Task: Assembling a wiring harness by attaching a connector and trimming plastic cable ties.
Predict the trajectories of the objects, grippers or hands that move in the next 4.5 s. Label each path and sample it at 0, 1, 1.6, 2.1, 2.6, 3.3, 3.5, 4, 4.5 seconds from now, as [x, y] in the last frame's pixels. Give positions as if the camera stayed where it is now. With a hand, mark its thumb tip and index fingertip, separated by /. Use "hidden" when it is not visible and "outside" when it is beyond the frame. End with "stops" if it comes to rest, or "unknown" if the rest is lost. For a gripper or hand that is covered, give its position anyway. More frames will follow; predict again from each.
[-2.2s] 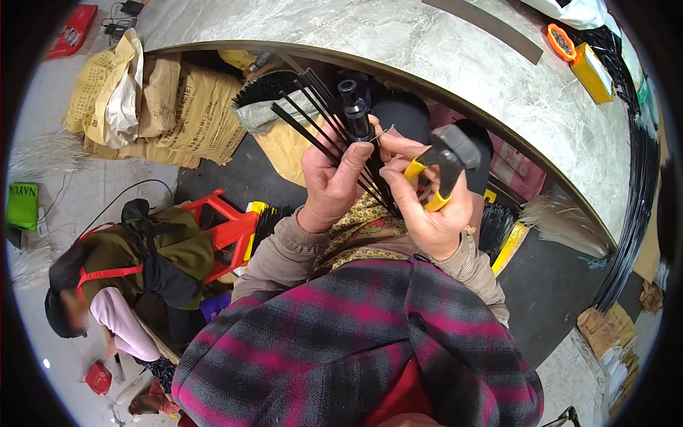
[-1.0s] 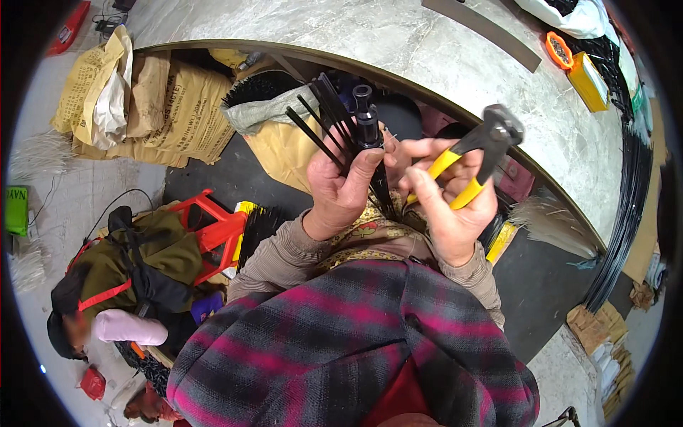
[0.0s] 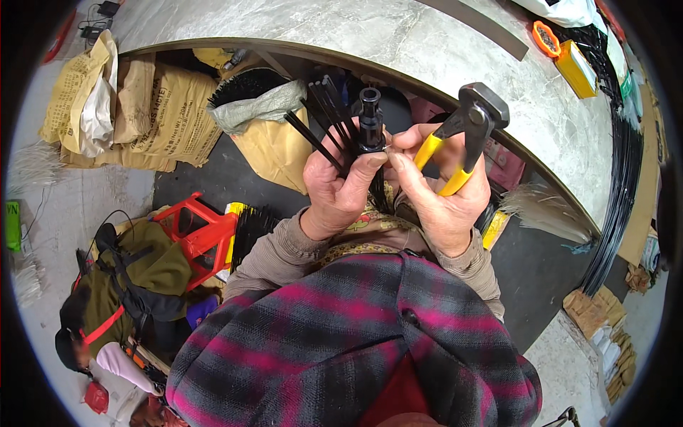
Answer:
yellow-handled end-cutting pliers: [470, 126] [460, 157] [440, 175] [444, 163] [439, 155] [448, 193] [440, 198] [440, 179] [442, 209]
bundle of black rods with plastic connector: [360, 141] [363, 135] [375, 140] [380, 138] [369, 133] [384, 155] [393, 160] [387, 136] [405, 153]
left hand: [380, 155]/[371, 123] [383, 149]/[376, 122] [397, 155]/[389, 123] [401, 154]/[391, 123] [393, 148]/[382, 120] [406, 174]/[400, 143] [407, 182]/[405, 151] [401, 159]/[401, 126] [418, 179]/[424, 145]
right hand: [398, 160]/[424, 131] [444, 179]/[441, 153] [445, 206]/[441, 169] [456, 190]/[451, 162] [465, 178]/[471, 142] [444, 247]/[460, 200] [448, 249]/[457, 222] [460, 214]/[473, 163] [438, 276]/[429, 251]

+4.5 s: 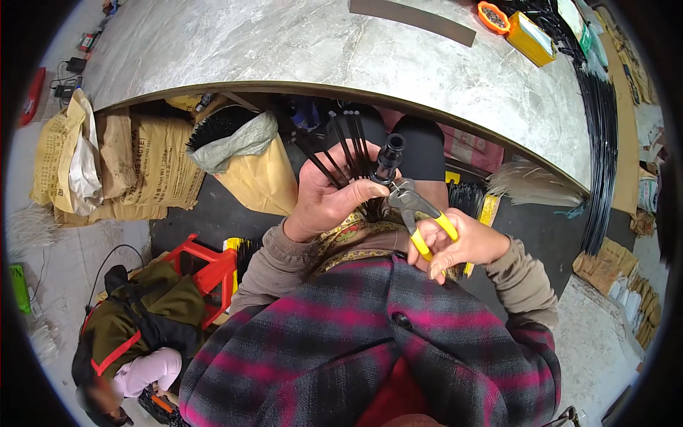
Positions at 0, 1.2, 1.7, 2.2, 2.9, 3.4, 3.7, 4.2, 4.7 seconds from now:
yellow-handled end-cutting pliers: [416, 209] [422, 212] [421, 204] [429, 184] [436, 200] [433, 197] [427, 195] [420, 194] [411, 191]
bundle of black rods with plastic connector: [368, 167] [373, 164] [380, 160] [377, 144] [378, 148] [376, 148] [373, 144] [371, 142] [369, 139]
left hand: [385, 188]/[384, 156] [387, 185]/[360, 178] [390, 182]/[378, 149] [396, 165]/[392, 135] [398, 170]/[388, 154] [395, 168]/[385, 152] [392, 165]/[391, 139] [389, 165]/[388, 139] [383, 161]/[385, 130]
right hand: [425, 273]/[413, 251] [420, 249]/[408, 209] [417, 268]/[400, 250] [437, 216]/[449, 167] [441, 223]/[431, 176] [443, 233]/[426, 185] [435, 236]/[416, 193] [434, 233]/[409, 205] [426, 229]/[396, 206]

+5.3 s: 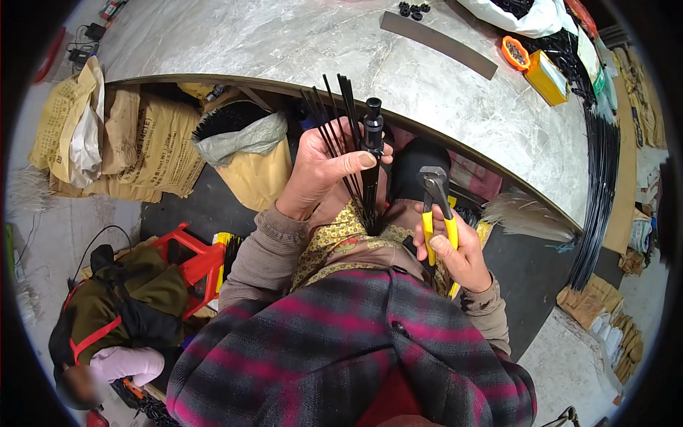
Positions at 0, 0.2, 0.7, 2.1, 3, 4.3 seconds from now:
yellow-handled end-cutting pliers: [437, 203] [423, 199] [429, 195] [516, 128] stops
bundle of black rods with plastic connector: [362, 147] [364, 151] [364, 153] [386, 140] [388, 141] [385, 157]
left hand: [374, 159]/[375, 133] [376, 166]/[377, 141] [378, 169]/[375, 144] [394, 150]/[390, 125] [396, 154]/[395, 128] [386, 168]/[388, 139]
right hand: [433, 238]/[420, 210] [424, 238]/[414, 206] [422, 223]/[429, 181] [523, 65]/[528, 65] [517, 54]/[518, 52] [490, 108]/[495, 102]

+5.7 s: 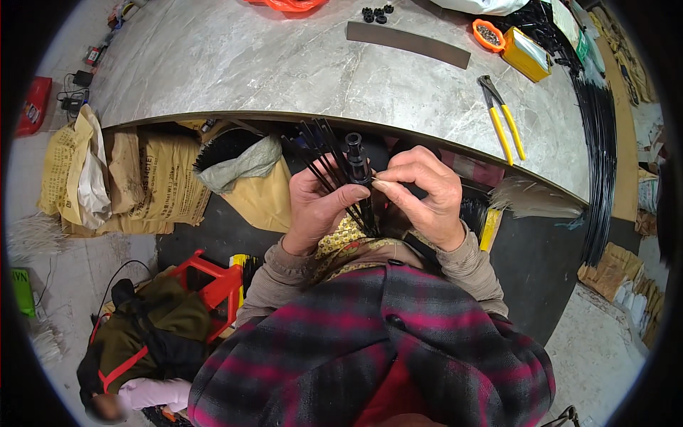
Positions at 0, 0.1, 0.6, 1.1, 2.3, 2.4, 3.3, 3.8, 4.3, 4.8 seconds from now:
yellow-handled end-cutting pliers: [499, 113] [499, 113] [499, 113] [499, 113] [415, 188] [405, 194] [403, 191] [404, 195] [406, 194] [410, 190]
bundle of black rods with plastic connector: hidden hidden [353, 176] [343, 176] [339, 159] [338, 159] [351, 159] [346, 164] stops
right hand: [382, 187]/[384, 176] [382, 186]/[384, 176] [381, 191]/[386, 177] [368, 189]/[376, 172] [429, 211]/[420, 202] [416, 222]/[414, 217] [411, 213]/[404, 208] [412, 223]/[399, 206] [417, 223]/[402, 202] [422, 217]/[411, 202]

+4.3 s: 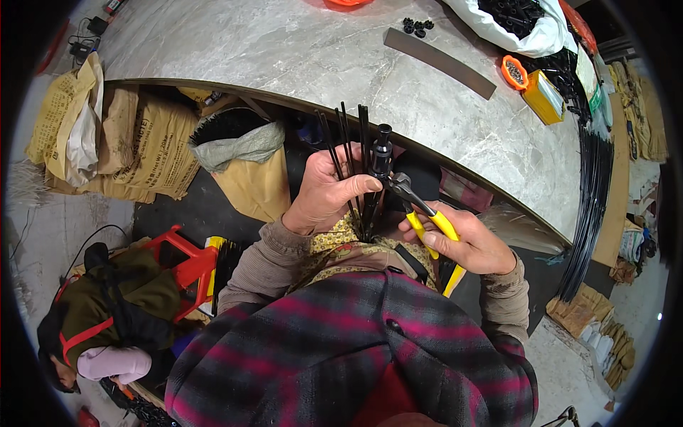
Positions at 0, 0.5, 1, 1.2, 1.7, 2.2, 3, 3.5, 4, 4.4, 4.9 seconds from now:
yellow-handled end-cutting pliers: [418, 208] [423, 206] [425, 202] [424, 202] [431, 196] [421, 190] [526, 140] [529, 158] stops
bundle of black rods with plastic connector: [367, 173] [367, 172] [367, 170] [365, 167] [367, 169] [362, 162] [394, 172] [451, 191] [443, 184] [318, 152] [358, 199]
left hand: [381, 181]/[381, 158] [381, 183]/[381, 161] [383, 181]/[380, 165] [379, 177]/[377, 161] [380, 180]/[382, 160] [378, 169]/[376, 157] [408, 188]/[405, 158] [459, 206]/[453, 186] [439, 221]/[434, 191] [356, 192]/[352, 192] [341, 172]/[353, 176]
right hand: [425, 238]/[411, 215] [429, 233]/[419, 216] [427, 230]/[424, 223] [433, 231]/[419, 209] [440, 226]/[437, 216] [427, 217]/[425, 213] [523, 154]/[538, 146] [493, 180]/[476, 172] [475, 184]/[472, 157] [410, 227]/[407, 217] [421, 249]/[419, 208]

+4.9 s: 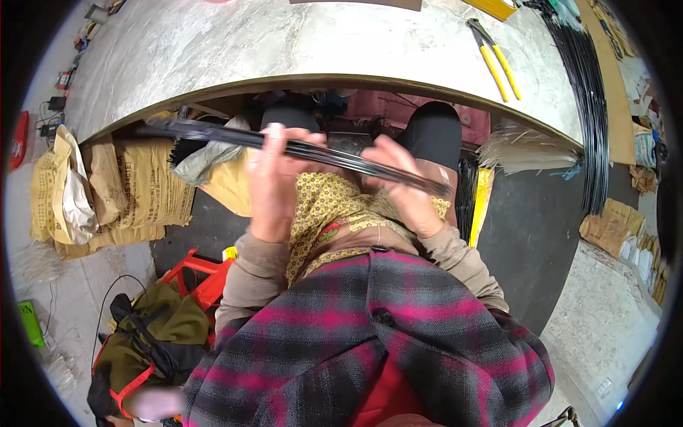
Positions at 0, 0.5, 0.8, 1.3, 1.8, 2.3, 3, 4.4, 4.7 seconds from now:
bundle of black rods with plastic connector: [304, 152] [517, 210] [457, 170] [404, 150] [397, 135] [400, 128] [397, 137] [405, 129] [408, 133]
left hand: [272, 130]/[290, 130] [408, 183]/[407, 130] [400, 213]/[408, 179] [346, 140]/[357, 113] [386, 78]/[413, 59] [384, 69]/[382, 54] [392, 56]/[398, 70] [392, 84]/[394, 70] [407, 101]/[388, 76]
right hand: [395, 183]/[384, 142] [576, 215]/[508, 197] [436, 142]/[399, 177] [365, 129]/[352, 159] [354, 151]/[350, 135] [431, 77]/[418, 75] [426, 93]/[411, 92] [437, 111]/[426, 80] [435, 103]/[440, 82]

